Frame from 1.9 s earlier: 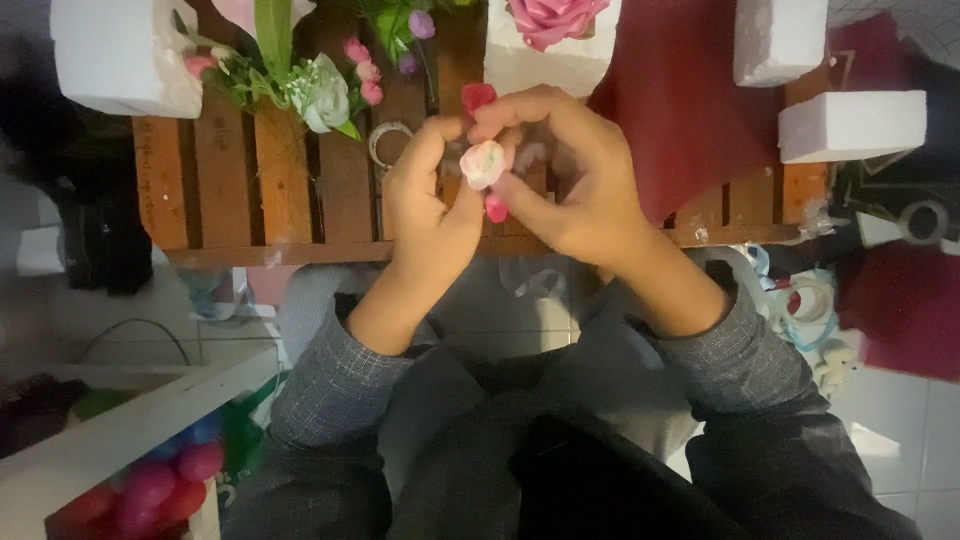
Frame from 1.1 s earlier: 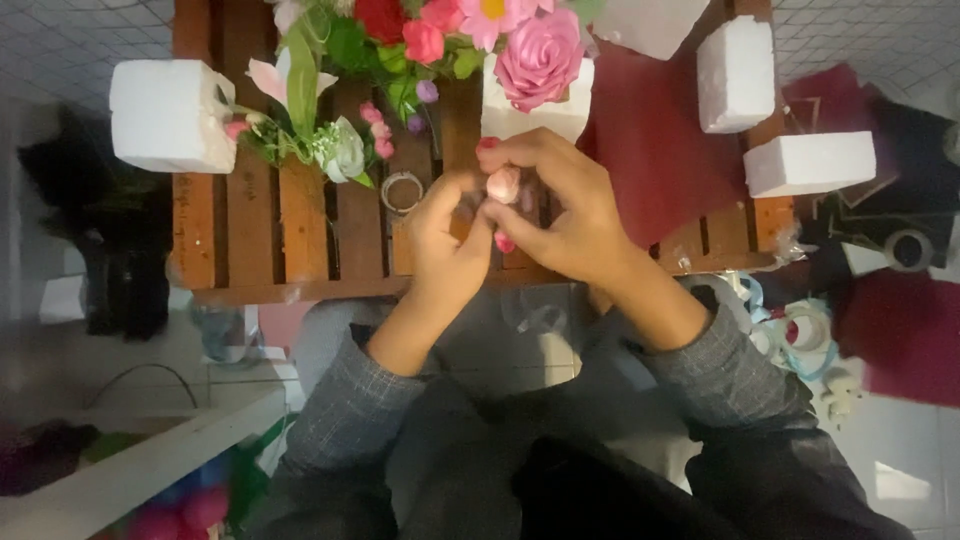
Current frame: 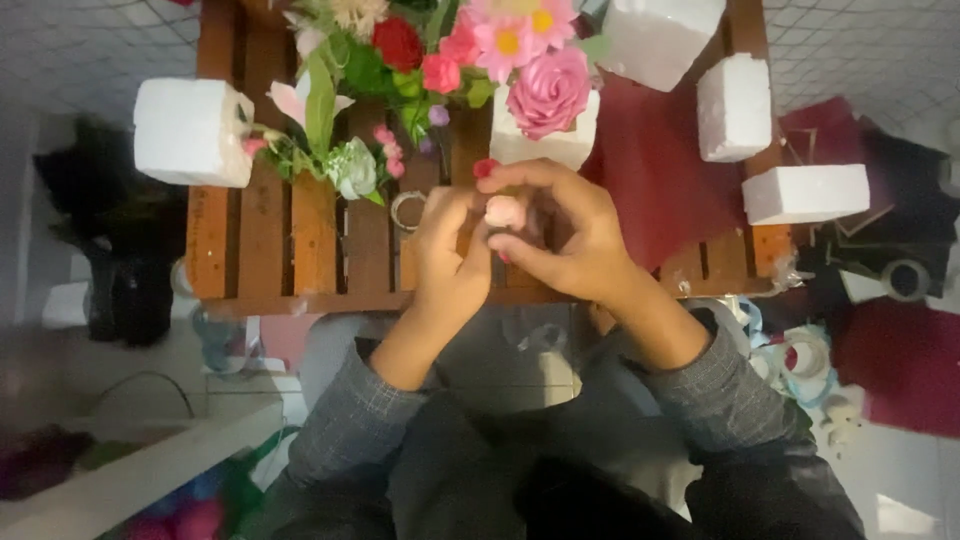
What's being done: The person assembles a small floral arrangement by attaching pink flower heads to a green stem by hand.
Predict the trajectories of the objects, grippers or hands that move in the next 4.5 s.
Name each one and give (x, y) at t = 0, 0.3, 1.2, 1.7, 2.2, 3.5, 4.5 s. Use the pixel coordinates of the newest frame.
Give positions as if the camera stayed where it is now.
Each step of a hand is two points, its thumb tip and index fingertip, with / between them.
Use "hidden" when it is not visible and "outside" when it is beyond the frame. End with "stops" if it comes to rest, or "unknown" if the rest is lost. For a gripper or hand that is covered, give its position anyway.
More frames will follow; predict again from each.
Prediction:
rosebud sprig with red, peach and pink buds: (502, 212) (508, 212) (492, 208) (496, 214) (488, 210) (494, 214) (504, 238)
right hand: (485, 228)/(489, 171) (486, 216)/(488, 177) (480, 221)/(489, 185) (479, 224)/(485, 191) (485, 219)/(484, 187) (469, 230)/(492, 186) (474, 244)/(481, 245)

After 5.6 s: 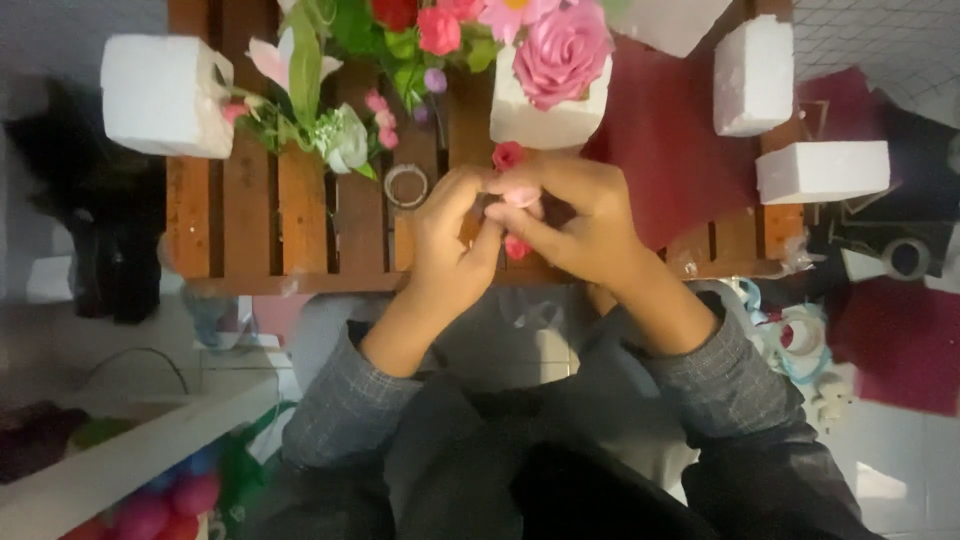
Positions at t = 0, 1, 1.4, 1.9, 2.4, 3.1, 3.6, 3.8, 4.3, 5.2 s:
rosebud sprig with red, peach and pink buds: (518, 197) (512, 200) (508, 174) (497, 163) (492, 159) (504, 160) (498, 158) (499, 161) (503, 166) (518, 174)
left hand: (506, 194)/(517, 190) (511, 200)/(515, 191) (499, 184)/(506, 170) (483, 191)/(502, 152) (480, 183)/(504, 146) (508, 181)/(505, 141) (499, 173)/(501, 135) (501, 175)/(502, 134) (500, 177)/(503, 142) (504, 185)/(513, 147)
right hand: (471, 204)/(481, 187) (489, 204)/(498, 192) (489, 190)/(497, 156) (487, 181)/(495, 145) (513, 169)/(494, 153) (524, 144)/(517, 147) (506, 168)/(500, 148) (508, 168)/(497, 151) (507, 171)/(500, 161) (537, 157)/(524, 158)

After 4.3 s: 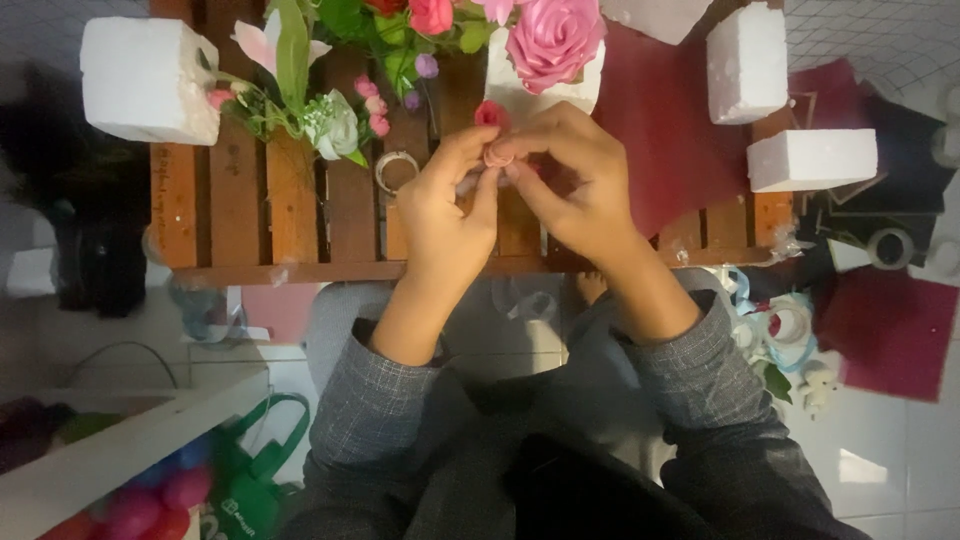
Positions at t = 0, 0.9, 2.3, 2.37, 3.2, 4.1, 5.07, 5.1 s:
left hand: (495, 165)/(498, 128) (499, 173)/(508, 134) (486, 182)/(502, 131) (486, 177)/(498, 132) (486, 177)/(483, 159) (501, 182)/(492, 169) (491, 172)/(481, 171) (489, 170)/(479, 170)
right hand: (502, 158)/(495, 148) (533, 144)/(519, 144) (516, 176)/(496, 174) (536, 162)/(507, 162) (525, 165)/(520, 158) (502, 182)/(514, 167) (543, 163)/(532, 151) (546, 169)/(535, 154)

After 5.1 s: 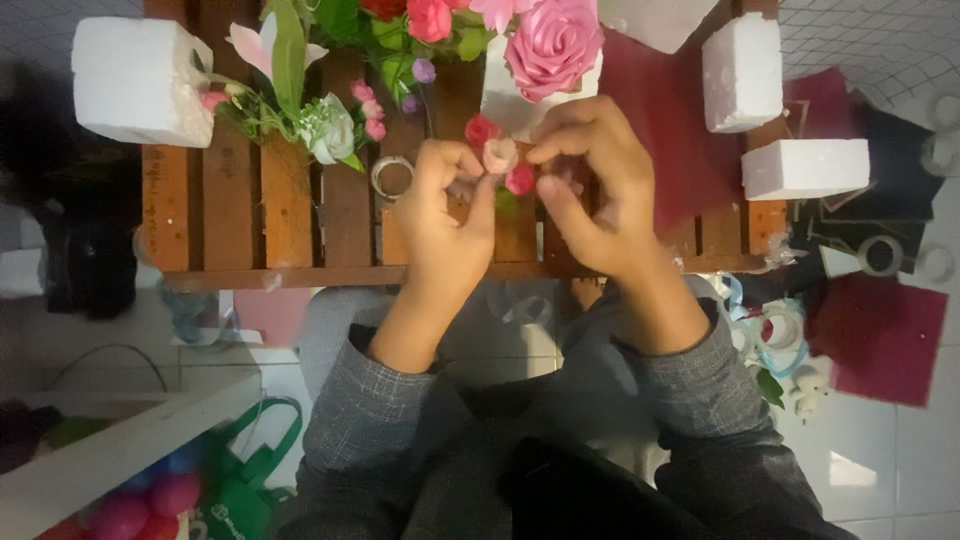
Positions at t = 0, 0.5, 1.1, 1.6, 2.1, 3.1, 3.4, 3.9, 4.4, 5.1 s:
rosebud sprig with red, peach and pink buds: (499, 156) (497, 155) (510, 144) (502, 140) (486, 149) (501, 155) (506, 156) (510, 157) (519, 150) (511, 151)
left hand: (487, 174)/(476, 175) (491, 168)/(486, 186) (499, 179)/(503, 166) (504, 177)/(497, 172) (503, 181)/(498, 180) (513, 183)/(515, 187) (519, 186)/(516, 191) (507, 187)/(516, 187) (499, 191)/(513, 191) (497, 181)/(507, 174)
right hand: (544, 174)/(534, 159) (502, 193)/(522, 182) (508, 182)/(510, 180) (522, 184)/(532, 181) (507, 184)/(515, 177) (517, 187)/(513, 172) (523, 162)/(528, 183) (506, 194)/(522, 179) (510, 188)/(517, 188) (518, 174)/(521, 159)

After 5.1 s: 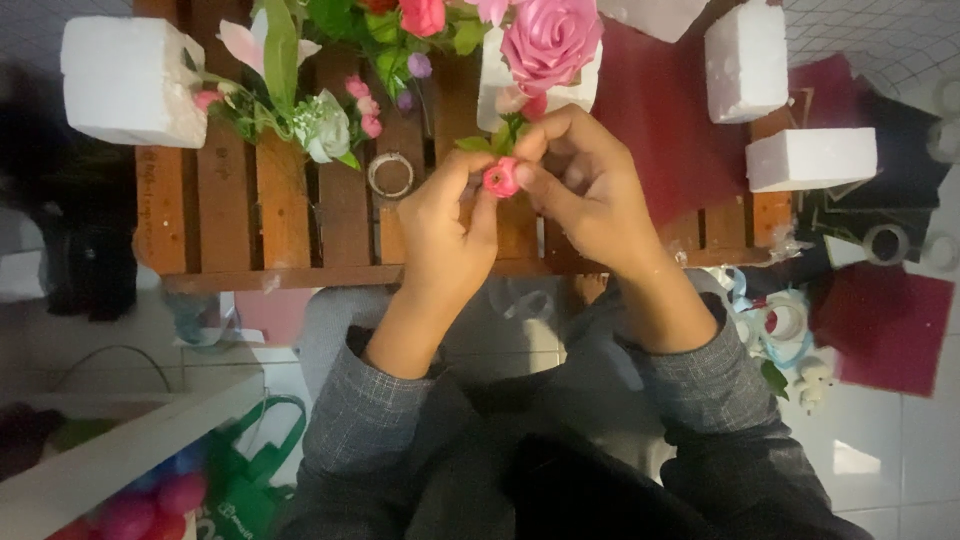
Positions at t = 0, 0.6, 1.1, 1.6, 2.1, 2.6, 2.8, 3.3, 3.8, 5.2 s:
left hand: (493, 175)/(503, 168) (490, 178)/(490, 164) (495, 181)/(499, 173) (491, 178)/(492, 173) (492, 180)/(488, 180) (487, 189)/(490, 175) (489, 181)/(501, 168) (490, 185)/(497, 172) (502, 184)/(506, 177) (507, 190)/(512, 172)
right hand: (515, 168)/(517, 152) (515, 185)/(497, 177) (516, 183)/(495, 197) (521, 195)/(513, 182) (508, 176)/(504, 179) (522, 168)/(510, 192) (517, 176)/(507, 198) (505, 197)/(519, 168) (529, 174)/(494, 194) (526, 181)/(521, 158)

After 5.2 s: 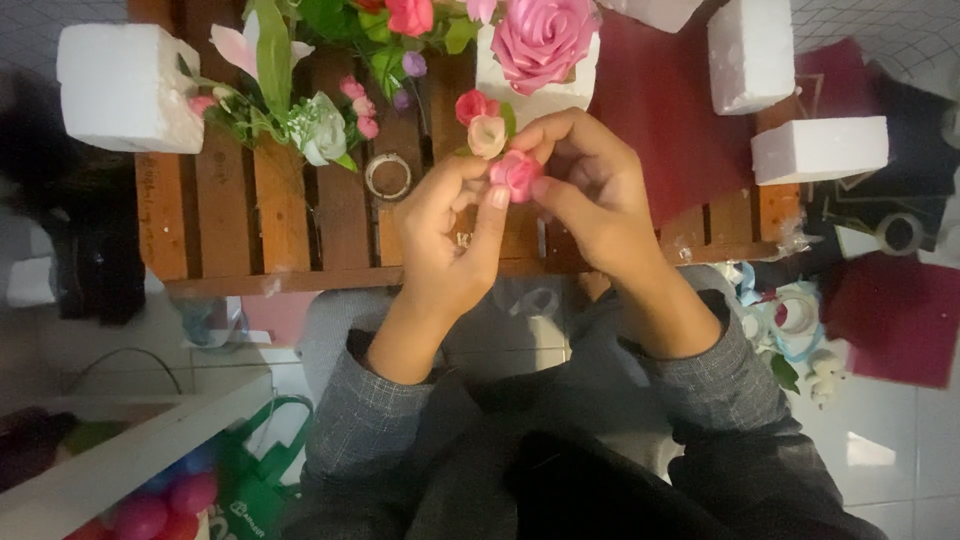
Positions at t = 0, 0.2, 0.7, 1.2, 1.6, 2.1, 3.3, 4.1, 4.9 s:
rosebud sprig with red, peach and pink buds: (494, 144) (489, 143) (489, 144) (512, 150) (512, 145) (507, 149) (515, 157) (509, 152) (511, 151)
left hand: (501, 187)/(507, 168) (488, 184)/(502, 171) (512, 189)/(508, 163) (536, 209)/(524, 192) (519, 195)/(524, 149) (528, 197)/(524, 172) (536, 203)/(544, 180) (535, 202)/(534, 177) (528, 201)/(526, 168)
right hand: (521, 177)/(515, 154) (507, 177)/(505, 148) (510, 178)/(504, 149) (522, 156)/(537, 180) (522, 155)/(522, 146) (536, 182)/(521, 156) (535, 159)/(538, 176) (535, 164)/(520, 160) (531, 179)/(524, 152)

